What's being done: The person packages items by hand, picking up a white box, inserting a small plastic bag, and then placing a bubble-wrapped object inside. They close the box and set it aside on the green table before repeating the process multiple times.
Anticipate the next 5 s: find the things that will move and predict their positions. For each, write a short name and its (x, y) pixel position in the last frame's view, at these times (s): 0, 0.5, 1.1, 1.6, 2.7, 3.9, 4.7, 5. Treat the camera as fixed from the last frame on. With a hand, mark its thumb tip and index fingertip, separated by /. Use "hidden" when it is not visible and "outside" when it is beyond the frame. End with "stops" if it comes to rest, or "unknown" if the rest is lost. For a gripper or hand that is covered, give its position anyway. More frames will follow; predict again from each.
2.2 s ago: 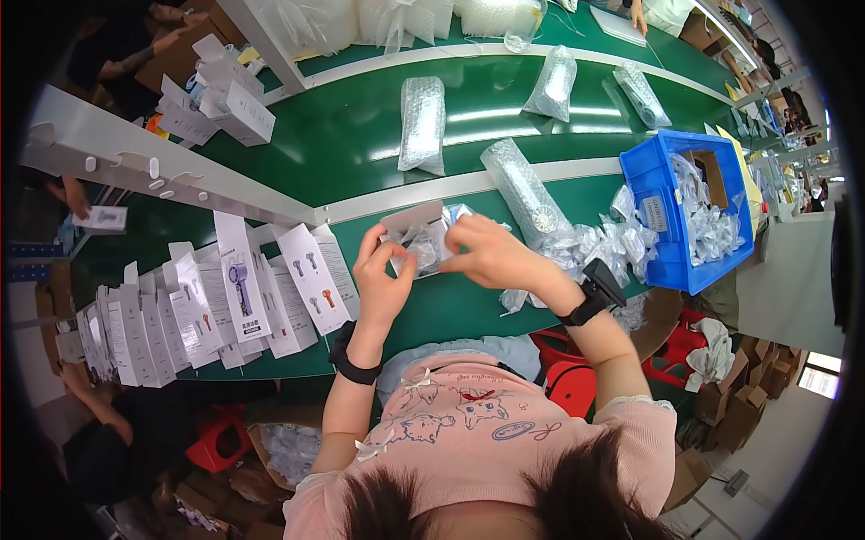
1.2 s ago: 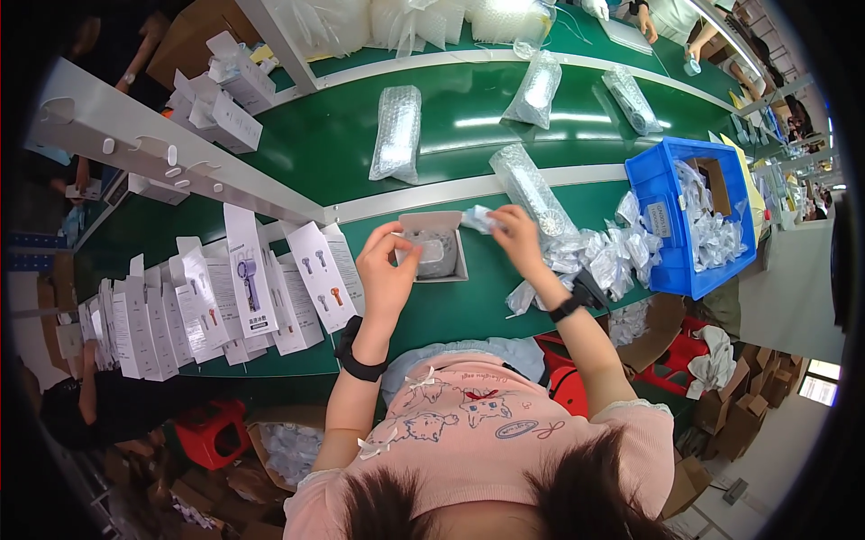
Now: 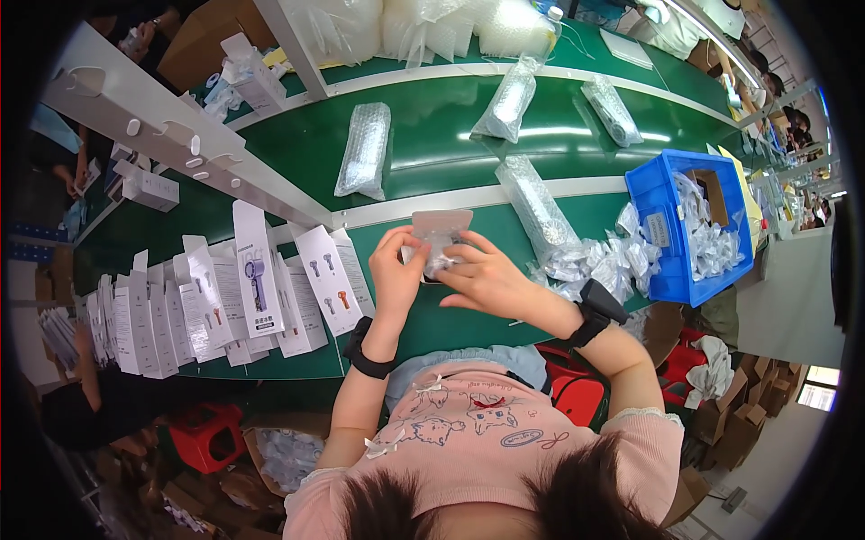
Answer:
white product box: (441, 243) (446, 267) (395, 56) (346, 60) stops
white product box: (327, 278) (327, 278) (378, 308) (380, 304) (413, 202) (442, 239) (443, 232) (433, 236)
bubble-wrapped handheld fan: (364, 150) (364, 150) (364, 150) (318, 166) (525, 236) stops
bubble-wrapped handheld fan: (508, 103) (508, 103) (508, 103) (508, 103) (433, 121) (428, 250) stops
small plastic accessory bag: (439, 256) (449, 274) (391, 52) (344, 42) (344, 42) hidden hidden hidden
small plastic accessory bag: hidden hidden hidden hidden hidden hidden (520, 217) (496, 236)
left hand: (425, 246)/(416, 245) (378, 266)/(355, 243) (376, 305)/(334, 277) (397, 294)/(360, 269) (427, 257)/(387, 226) (436, 279)/(395, 254) (420, 252)/(411, 248) (414, 252)/(405, 248)
right hand: (450, 296)/(446, 274) (458, 294)/(467, 246) (397, 100)/(424, 63) (310, 176)/(314, 157) (430, 106)/(459, 83) (615, 213)/(625, 206) (484, 262)/(460, 259) (480, 253)/(459, 248)

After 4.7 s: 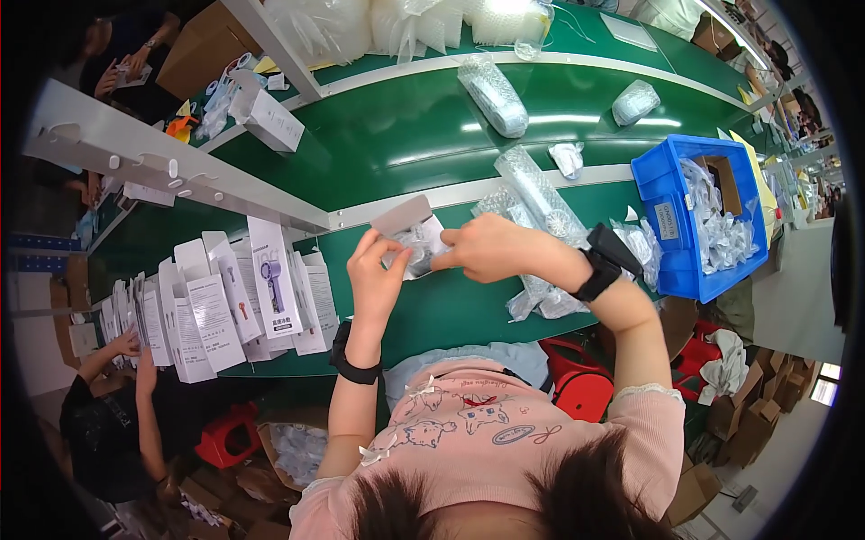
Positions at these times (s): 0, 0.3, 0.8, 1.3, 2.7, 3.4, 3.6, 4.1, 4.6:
white product box: (412, 238) (408, 238) (408, 237) (405, 233) (216, 144) stops
white product box: (273, 281) (273, 281) (273, 281) (273, 281) (410, 245) (424, 200) (428, 205) (393, 224) (395, 235)
bubble-wrapped handheld fan: (415, 251) (381, 261) hidden hidden hidden hidden hidden hidden hidden
bubble-wrapped handheld fan: (493, 97) (493, 97) (493, 97) (493, 97) (471, 250) (485, 265) (501, 210) (402, 231) (401, 242)
small plastic accessory bag: (431, 236) (401, 259) (354, 270) (373, 225) (267, 97) (267, 97) (267, 97) (267, 97) hidden
small plastic accessory bag: (566, 159) (566, 159) (566, 159) (566, 159) (566, 159) (566, 159) (566, 159) (566, 159) (437, 167)
left hand: (407, 253)/(397, 250) (401, 253)/(391, 250) (403, 250)/(395, 247) (355, 278)/(330, 256) (416, 303)/(372, 247) (435, 229)/(400, 207) (440, 247)/(431, 200) (415, 265)/(380, 251) (412, 264)/(398, 255)
right hand: (473, 260)/(448, 258) (468, 251)/(446, 247) (432, 264)/(422, 234) (433, 268)/(428, 204) (475, 231)/(464, 204) (488, 244)/(475, 215) (523, 181)/(510, 166) (442, 226)/(430, 201) (451, 178)/(451, 159)

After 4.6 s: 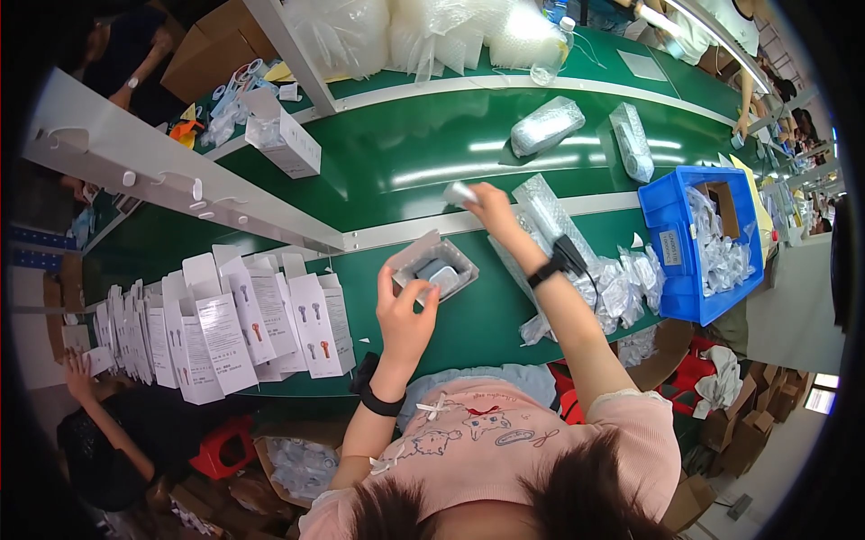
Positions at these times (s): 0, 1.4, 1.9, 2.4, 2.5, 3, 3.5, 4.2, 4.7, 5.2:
white product box: (432, 269) (403, 94) (371, 117) stops
white product box: (314, 324) (378, 338) (406, 232) (423, 225) (424, 224) (431, 262) (434, 265) (424, 266) (408, 261) (411, 258)
bubble-wrapped handheld fan: (546, 127) (546, 127) (486, 137) (488, 178) (485, 189) (438, 269) (440, 270) (430, 266) hidden hidden
small plastic accessory bag: (461, 194) (402, 87) (370, 112) stops
small plastic accessory bag: hidden hidden hidden hidden hidden hidden (631, 265) (505, 286) (402, 298) (407, 279)
left hand: (436, 292)/(423, 283) (397, 357)/(361, 321) (427, 287)/(403, 250) (446, 260)/(403, 246) (447, 256)/(403, 247) (447, 288)/(401, 274) (439, 293)/(395, 266) (410, 265)/(401, 264) (406, 260)/(398, 260) (404, 262)/(396, 257)
right hand: (469, 203)/(470, 184) (414, 150)/(427, 104) (492, 128)/(514, 114) (494, 186)/(539, 166) (465, 202)/(525, 180) (545, 248)/(550, 227) (610, 273)/(616, 267) (532, 245)/(534, 222) (448, 296)/(438, 267) (429, 304)/(426, 273)

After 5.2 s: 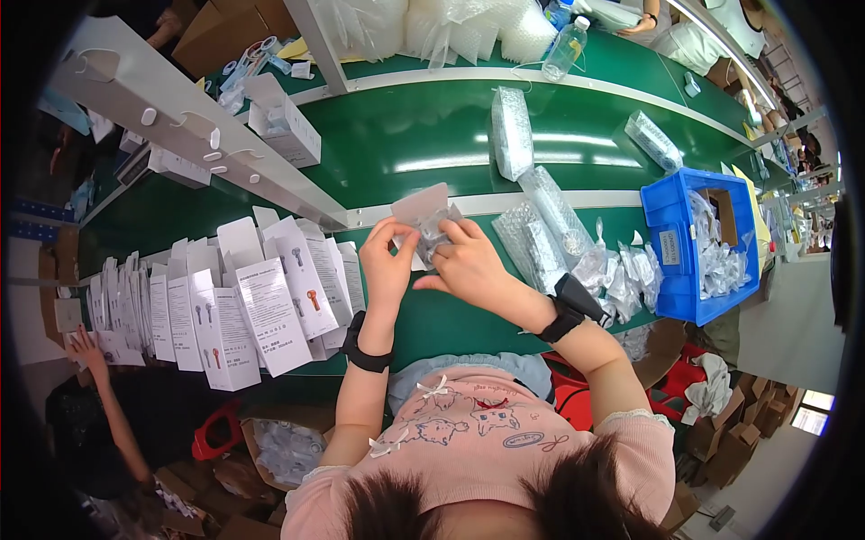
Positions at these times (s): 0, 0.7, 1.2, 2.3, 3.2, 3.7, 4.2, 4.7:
white product box: (428, 227) (414, 171) (389, 87) stops
white product box: (270, 313) (263, 310) (420, 247) (473, 249) (465, 253) (475, 247) (461, 245) (465, 247)
bubble-wrapped handheld fan: (511, 132) (511, 132) (511, 132) (548, 187) (476, 259) (489, 266) (481, 265) (474, 265)
small plastic accessory bag: (435, 236) (421, 173) (388, 80) (388, 80) (388, 80) (388, 80) (388, 80) hidden
small plastic accessory bag: hidden hidden hidden hidden (583, 275) (549, 241) (476, 248) (517, 254)
left hand: (411, 240)/(403, 235) (333, 307)/(310, 267) (437, 320)/(420, 274) (462, 270)/(442, 216) (454, 290)/(425, 260) (468, 264)/(459, 244) (458, 259)/(451, 253) (451, 253)/(446, 250)
right hand: (433, 284)/(432, 252) (428, 226)/(433, 170) (434, 131)/(445, 85) (538, 180)/(557, 175) (592, 260)/(601, 245) (570, 244)/(568, 222) (502, 256)/(478, 250) (530, 248)/(521, 237)

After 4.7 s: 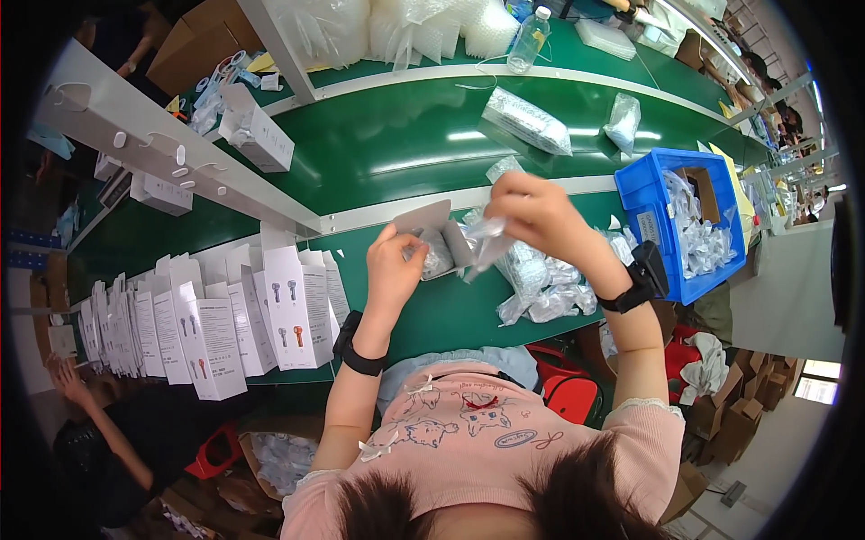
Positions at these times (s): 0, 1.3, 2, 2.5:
white product box: (432, 240) (441, 241) (367, 104) (349, 114)
white product box: (293, 308) (293, 308) (407, 243) (405, 229)
bubble-wrapped handheld fan: (526, 121) (526, 121) (526, 121) (438, 104)
small plastic accessory bag: (484, 243) (447, 247) (366, 104) (349, 120)
left hand: (422, 249)/(416, 246) (354, 274)/(312, 244) (433, 298)/(380, 253) (418, 278)/(378, 231)
right hand: (495, 236)/(484, 226) (466, 284)/(464, 233) (381, 138)/(389, 92) (452, 141)/(449, 96)

